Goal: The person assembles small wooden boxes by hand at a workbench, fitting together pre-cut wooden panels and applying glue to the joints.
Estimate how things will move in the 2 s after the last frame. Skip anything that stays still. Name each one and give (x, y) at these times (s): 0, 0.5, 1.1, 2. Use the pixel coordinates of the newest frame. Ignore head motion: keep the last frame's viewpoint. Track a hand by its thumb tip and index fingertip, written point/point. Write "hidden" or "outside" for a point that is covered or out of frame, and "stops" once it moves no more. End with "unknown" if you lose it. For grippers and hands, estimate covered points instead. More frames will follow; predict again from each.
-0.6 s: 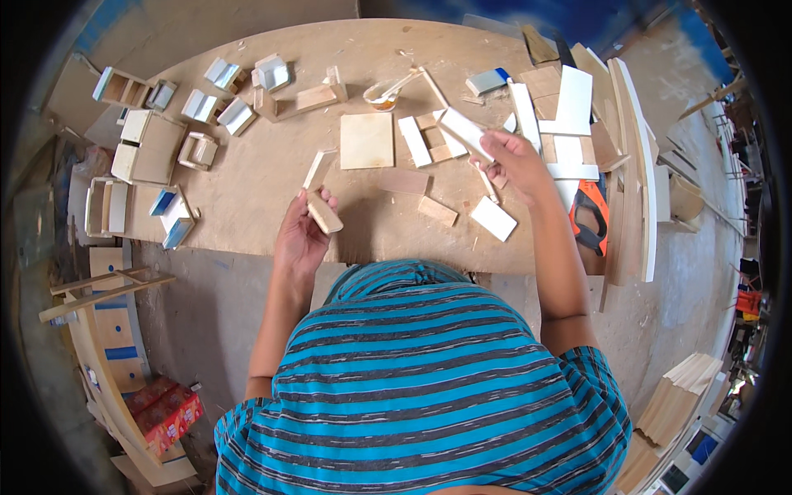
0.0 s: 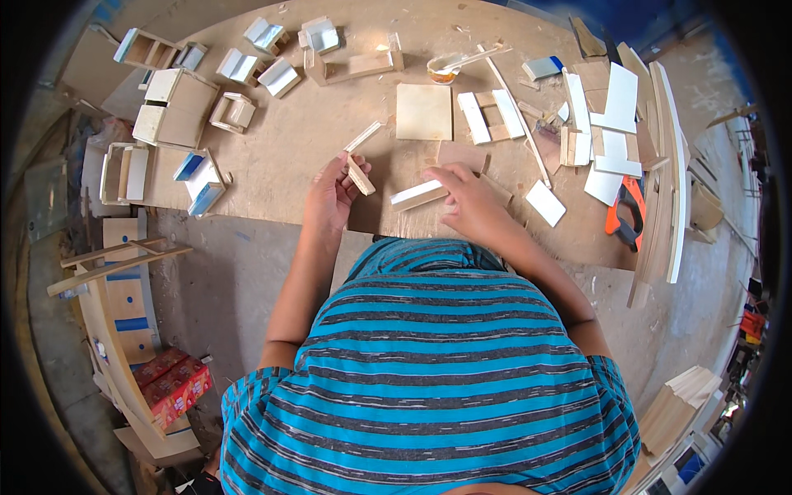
L-shaped pair of wooden panels: (354, 166) (367, 167) (373, 172) (365, 168)
narrow wooden panel with white face: (420, 194) (415, 190) (411, 188) (547, 142)
left hand: (339, 156)/(352, 154) (357, 155)/(368, 158) (372, 159)/(376, 162) (353, 157)/(367, 161)
right hand: (444, 218)/(428, 177) (436, 196)/(428, 176) (430, 193)/(424, 173) (547, 171)/(558, 156)

